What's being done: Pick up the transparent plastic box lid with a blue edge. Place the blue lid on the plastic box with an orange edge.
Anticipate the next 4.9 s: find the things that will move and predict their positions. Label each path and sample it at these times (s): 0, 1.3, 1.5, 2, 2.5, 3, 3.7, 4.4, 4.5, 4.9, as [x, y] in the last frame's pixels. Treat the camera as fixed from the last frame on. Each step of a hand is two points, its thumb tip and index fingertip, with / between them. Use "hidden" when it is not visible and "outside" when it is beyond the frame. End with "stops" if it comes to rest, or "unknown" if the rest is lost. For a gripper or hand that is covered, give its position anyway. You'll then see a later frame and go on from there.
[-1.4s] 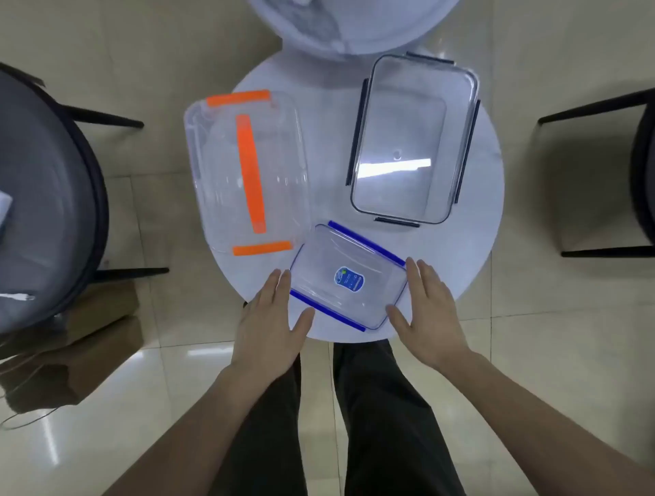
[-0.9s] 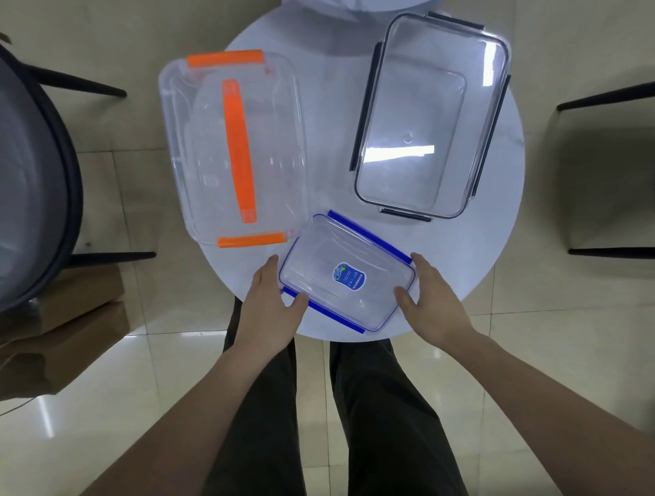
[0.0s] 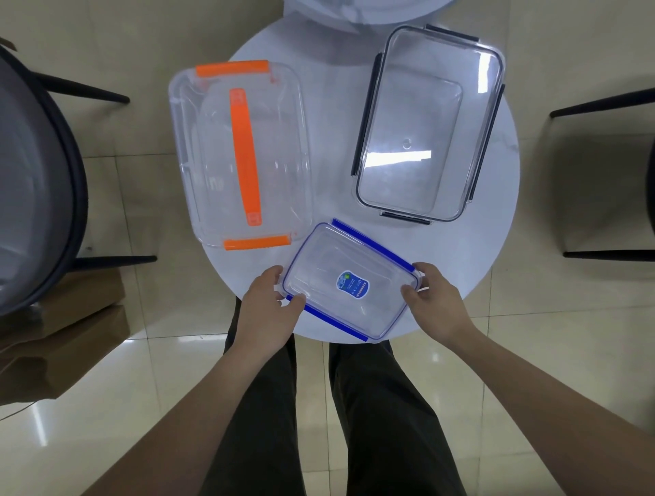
clear container with blue-edged lid: [351, 281] [377, 270] [362, 261] [355, 238] [342, 199] [313, 193] [248, 171] [230, 143] stops
left hand: [307, 289]/[286, 266] [293, 280]/[272, 265] [269, 273]/[257, 255] [300, 281]/[277, 249] [321, 291]/[289, 262] [281, 265]/[264, 241] [206, 224]/[200, 221] [182, 193]/[181, 186] [186, 191]/[185, 186] [192, 191]/[185, 186]
right hand: [400, 284]/[409, 263] [467, 258]/[466, 253] [457, 256]/[454, 248] [450, 248]/[445, 240] [423, 260]/[426, 255] [381, 265]/[398, 268] [310, 223]/[328, 201] [284, 194]/[300, 182] [285, 193]/[301, 181] [269, 190]/[295, 183]

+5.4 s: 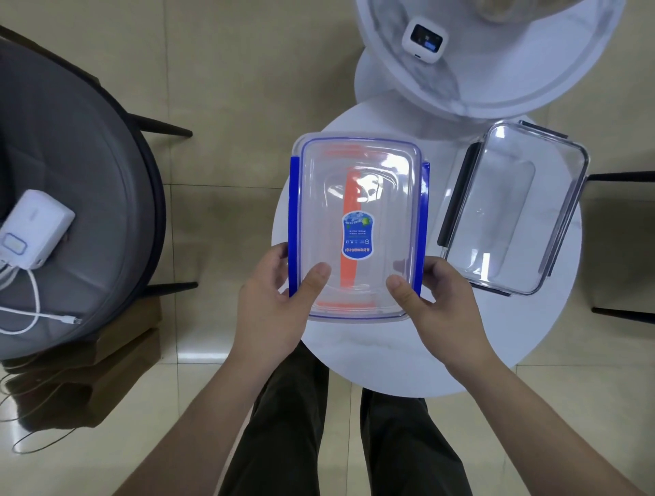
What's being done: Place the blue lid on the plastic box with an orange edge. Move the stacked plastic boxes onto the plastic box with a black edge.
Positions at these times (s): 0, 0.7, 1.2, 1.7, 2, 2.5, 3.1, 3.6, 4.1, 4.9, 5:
clear container with blue-edged lid: [357, 227] [355, 227] [356, 229] [356, 229] [357, 232] [357, 232] [356, 231] [364, 238] [395, 255] [522, 257] [547, 258]
clear box with orange handle: [350, 227] [350, 227] [350, 227] [350, 227] [350, 227] [350, 230] [350, 229] [354, 235] [374, 247] [467, 246] [487, 247]
left hand: [325, 264]/[305, 249] [329, 263]/[303, 252] [330, 263]/[303, 252] [328, 260]/[290, 238] [319, 221]/[288, 198] [338, 143]/[323, 151] [339, 148]/[321, 150] [339, 157]/[320, 158] [352, 174]/[325, 165] [511, 152]/[436, 136] [536, 149]/[455, 137]
right hand: [393, 278]/[401, 260] [385, 270]/[403, 256] [386, 270]/[404, 256] [389, 273]/[405, 253] [402, 291]/[421, 260] [386, 317]/[385, 287] [390, 315]/[389, 283] [399, 311]/[398, 288] [457, 336]/[441, 293] [591, 359]/[544, 309] [616, 363]/[568, 312]

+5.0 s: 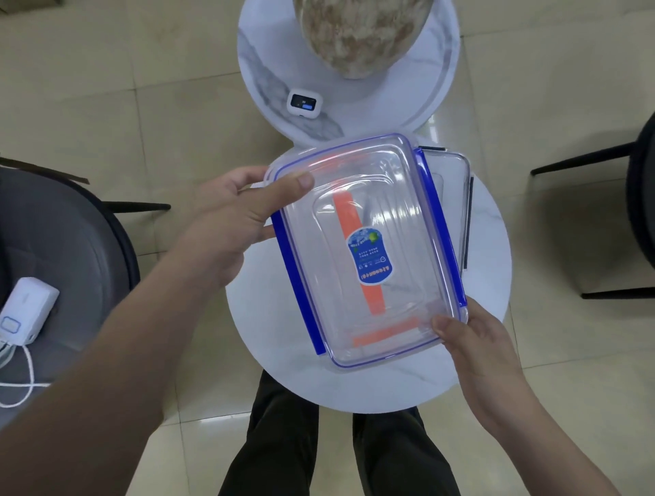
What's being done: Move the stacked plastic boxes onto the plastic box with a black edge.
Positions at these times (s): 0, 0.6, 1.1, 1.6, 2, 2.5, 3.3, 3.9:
clear container with blue-edged lid: [368, 251] [460, 209] [473, 185] [474, 183] [475, 182] [480, 178] [470, 177] [471, 177]
clear box with orange handle: [358, 252] [445, 215] [459, 194] [456, 194] [457, 195] [460, 198] [449, 195] [450, 195]
left hand: [309, 176]/[291, 175] [424, 130]/[396, 140] [473, 97]/[429, 119] [460, 91]/[414, 114] [461, 65]/[420, 118] [412, 230]/[394, 230] [410, 243]/[382, 232] [410, 243]/[379, 229]
right hand: [438, 325]/[425, 293] [517, 287]/[489, 269] [509, 274]/[485, 260] [497, 263]/[489, 258] [502, 265]/[486, 260] [524, 257]/[490, 255] [520, 256]/[490, 248] [534, 255]/[492, 244]

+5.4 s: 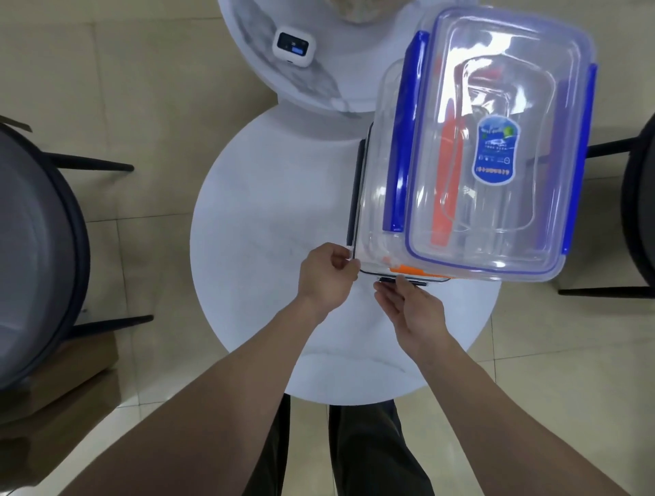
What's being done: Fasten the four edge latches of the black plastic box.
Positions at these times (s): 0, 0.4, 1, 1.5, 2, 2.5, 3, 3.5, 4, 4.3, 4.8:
clear container with blue-edged lid: [496, 148] [469, 212] [443, 202] [464, 195] [466, 193] [470, 191] [484, 184] [492, 177] stops
clear box with orange handle: [447, 174] [425, 216] [399, 211] [408, 204] [409, 209] [411, 208] [421, 205] [424, 202] stops
clear box with black latches: [418, 199] [404, 230] [381, 228] [389, 221] [392, 221] stops
left hand: [356, 260]/[350, 257] [361, 310]/[354, 306] [311, 243]/[309, 241] [315, 191]/[311, 194] [303, 223]/[303, 231] [314, 221]/[312, 225] [328, 247]/[337, 250] [347, 250]/[346, 256] [328, 276]/[332, 274] [316, 272]/[335, 266] [311, 256]/[343, 251]
right hand: [396, 278]/[388, 281] [407, 299]/[400, 300] [394, 292]/[390, 290] [379, 297]/[380, 288] [409, 288]/[405, 286] [409, 287]/[405, 286] [404, 287]/[401, 287] [403, 290]/[403, 288] [405, 287]/[402, 288] stops

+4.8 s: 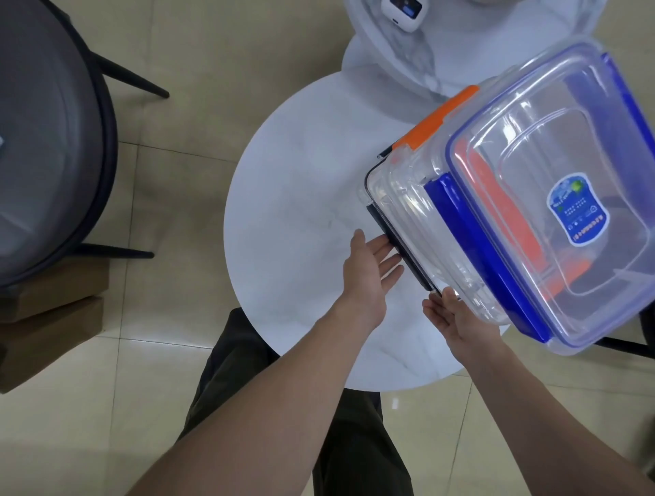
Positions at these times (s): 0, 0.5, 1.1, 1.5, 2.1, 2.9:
clear container with blue-edged lid: [571, 201] [582, 199] [619, 236] outside outside outside
clear box with orange handle: [496, 207] [506, 204] [544, 228] [590, 225] [632, 173] [613, 166]
clear box with black latches: [454, 217] [461, 214] [493, 228] [536, 220] [566, 181] [566, 178]
left hand: [361, 233]/[390, 236] [375, 167]/[372, 169] [411, 176]/[410, 185] [448, 169]/[448, 178] [475, 135]/[478, 139] [459, 157]/[432, 180]
right hand: [442, 285]/[435, 287] [442, 288]/[439, 291] [461, 299]/[449, 301] [485, 296]/[481, 296] [513, 263]/[504, 265] [523, 275]/[494, 292]

